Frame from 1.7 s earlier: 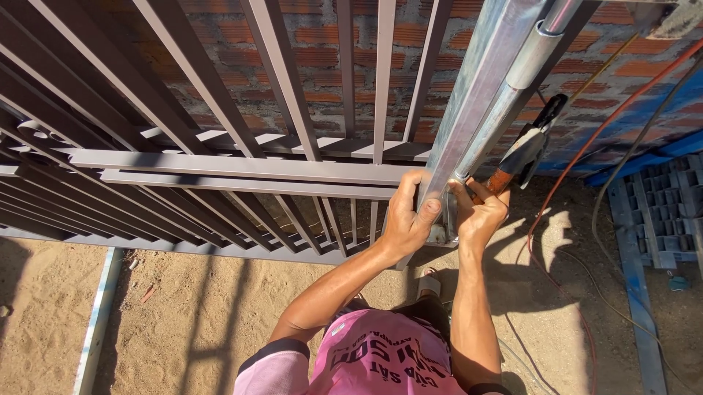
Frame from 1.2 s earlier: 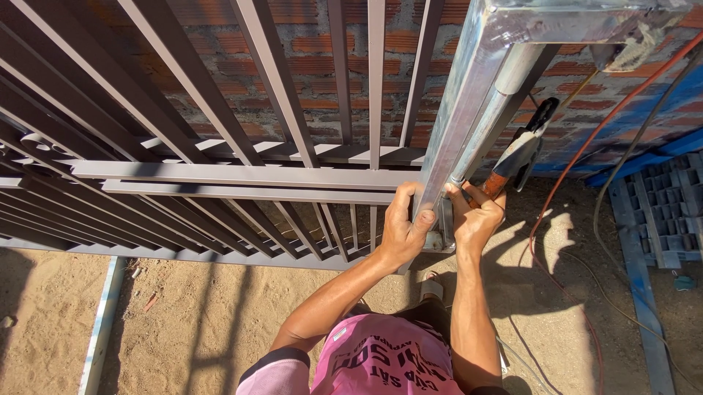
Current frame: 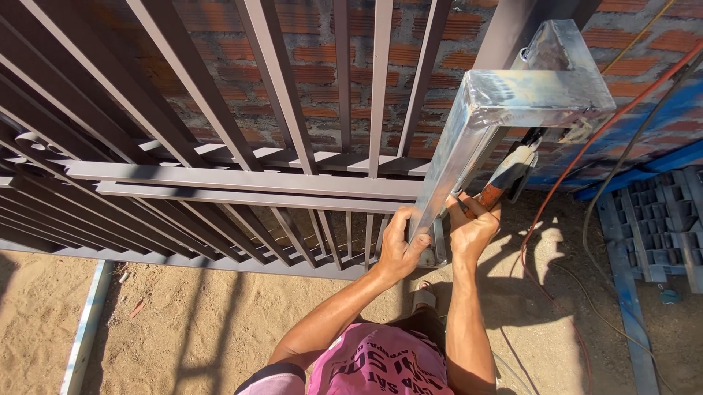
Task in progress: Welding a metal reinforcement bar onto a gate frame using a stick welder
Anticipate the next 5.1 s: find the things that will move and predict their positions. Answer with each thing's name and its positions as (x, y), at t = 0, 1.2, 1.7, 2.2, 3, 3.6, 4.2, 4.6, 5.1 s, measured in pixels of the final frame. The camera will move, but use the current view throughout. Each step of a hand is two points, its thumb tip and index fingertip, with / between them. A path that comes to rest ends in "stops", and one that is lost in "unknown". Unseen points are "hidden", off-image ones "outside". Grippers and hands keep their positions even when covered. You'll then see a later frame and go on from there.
galvanized steel frame with round bar: (467, 143) (403, 172) (384, 171) (377, 171) (390, 168) (461, 145) (402, 127) (383, 118) (382, 124)
left hand: (428, 235)/(424, 216) (437, 224)/(427, 222) (434, 225)/(427, 218) (432, 242)/(412, 210) (416, 246)/(413, 221) (410, 252)/(406, 214) (412, 240)/(391, 212) (442, 225)/(441, 210) (453, 206)/(441, 198)

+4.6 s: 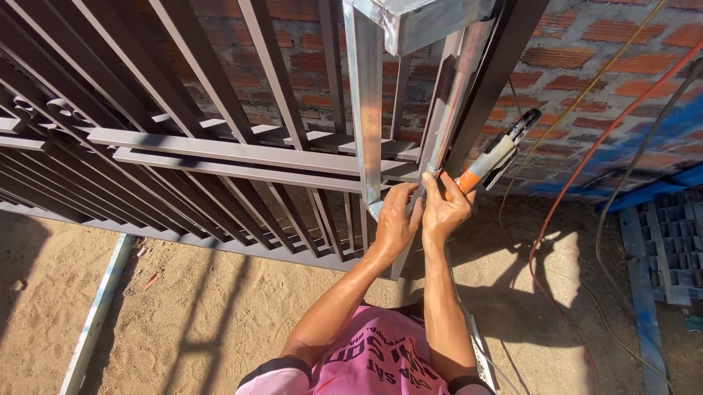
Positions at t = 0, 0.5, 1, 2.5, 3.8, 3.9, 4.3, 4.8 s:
galvanized steel frame with round bar: (368, 93) (367, 99) (365, 107) (356, 97) (363, 103) (364, 107) (362, 110) (364, 113)
orange-handled welding electrode holder: (494, 157) (499, 160) (583, 232) (506, 178) (472, 181) stops
left hand: (419, 200)/(418, 186) (432, 183)/(420, 175) (434, 184)/(422, 178) (434, 186)/(422, 180) (413, 196)/(405, 185) (406, 203)/(398, 193) (426, 190)/(422, 176) (426, 189)/(422, 178)
right hand: (425, 179)/(442, 175) (432, 179)/(449, 175) (509, 239)/(518, 233) (445, 180)/(456, 190) (426, 176)/(439, 190) stops

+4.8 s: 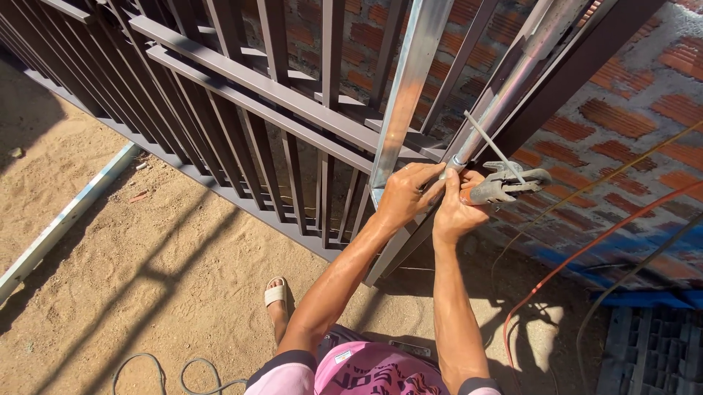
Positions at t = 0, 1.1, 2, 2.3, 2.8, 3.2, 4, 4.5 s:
galvanized steel frame with round bar: (412, 77) (419, 56) (419, 55) (423, 53) (425, 49) (427, 45) (428, 30) (428, 30)
left hand: (444, 181)/(445, 168) (404, 117)/(398, 102) (413, 96)/(407, 80) (412, 94)/(407, 79) (412, 94)/(407, 79) (413, 96)/(407, 81) (415, 82)/(409, 66) (416, 78)/(411, 62)

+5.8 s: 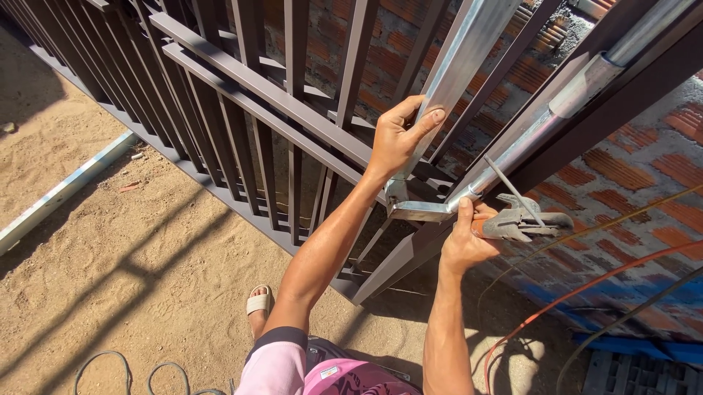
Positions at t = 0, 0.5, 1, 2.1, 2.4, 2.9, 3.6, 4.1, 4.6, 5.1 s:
galvanized steel frame with round bar: (461, 66) (467, 64) (497, 46) (494, 52) (492, 57) (477, 71) (475, 76) (472, 85) (475, 95) (451, 113)
orange-handled welding electrode holder: (514, 225) (514, 225) (511, 219) (512, 223) (516, 226) (522, 219) (524, 213) (559, 258) (583, 324) (549, 363)
left hand: (444, 113)/(442, 99) (459, 107)/(430, 108) (492, 98)/(453, 94) (485, 100)/(449, 96) (476, 103)/(449, 93) (455, 208)/(454, 191) (456, 207)/(455, 193) (463, 208)/(458, 190) (470, 211)/(468, 192) (461, 207)/(459, 191)
right hand: (465, 198)/(472, 223) (463, 197)/(470, 222) (462, 195)/(468, 221) (461, 197)/(470, 221) (462, 199)/(474, 221) (461, 197)/(476, 219) (461, 196)/(477, 217) (503, 226)/(509, 244) (553, 342)/(544, 322) (515, 369)/(520, 351)

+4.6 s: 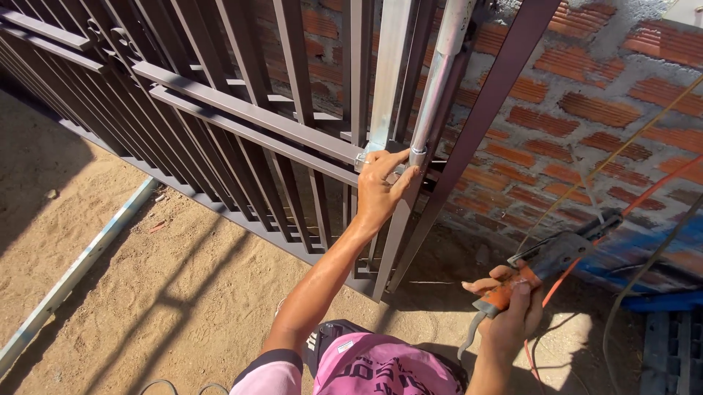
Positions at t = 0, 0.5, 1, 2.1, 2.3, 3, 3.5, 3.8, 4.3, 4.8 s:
galvanized steel frame with round bar: (390, 60) (375, 82) (379, 82) (378, 87) (380, 92) (388, 61) (389, 49) (389, 57) stops
orange-handled welding electrode holder: (552, 258) (521, 301) (504, 304) (485, 298) (495, 294) (513, 276) (529, 297) (475, 209) (463, 183) (464, 184)
left hand: (416, 169)/(411, 152) (407, 167)/(403, 153) (411, 170)/(406, 156) (413, 169)/(408, 153) (413, 168)/(409, 154) (412, 169)/(410, 157) (409, 168)/(405, 153) (411, 169)/(405, 155) (394, 174)/(391, 154) (366, 175)/(353, 154)
right hand: (525, 281)/(517, 265) (490, 313)/(497, 297) (471, 320)/(483, 301) (456, 313)/(471, 295) (461, 310)/(474, 292) (480, 298)/(483, 281) (474, 257)/(457, 268) (426, 171)/(432, 195) (411, 154)/(419, 180) (412, 155)/(421, 180)

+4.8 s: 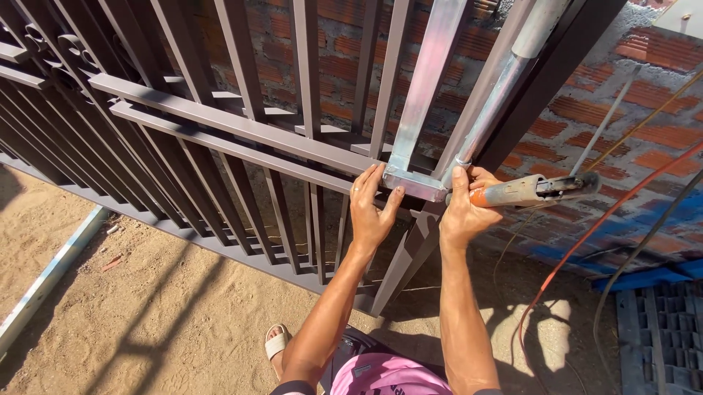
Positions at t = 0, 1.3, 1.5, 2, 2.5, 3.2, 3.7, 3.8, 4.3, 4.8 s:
galvanized steel frame with round bar: (433, 60) (432, 58) (430, 52) (425, 55) (421, 59) (440, 24) (427, 64) (424, 72) (436, 39) (425, 61)
orange-handled welding electrode holder: (522, 192) (547, 213) (592, 266) (625, 290) (651, 285) outside outside outside outside outside
left hand: (402, 189)/(382, 166) (455, 184)/(448, 167) (455, 183)/(448, 167) (449, 181)/(440, 166) (447, 181)/(438, 166) (455, 181)/(446, 168) (448, 189)/(452, 171) (443, 192)/(443, 183) (454, 185)/(446, 175) (452, 189)/(442, 172)
right hand: (458, 165)/(469, 191) (486, 181)/(489, 201) (540, 227)/(529, 237) (570, 257)/(544, 270) (585, 247)/(576, 254) outside outside outside outside (679, 326)/(676, 296)

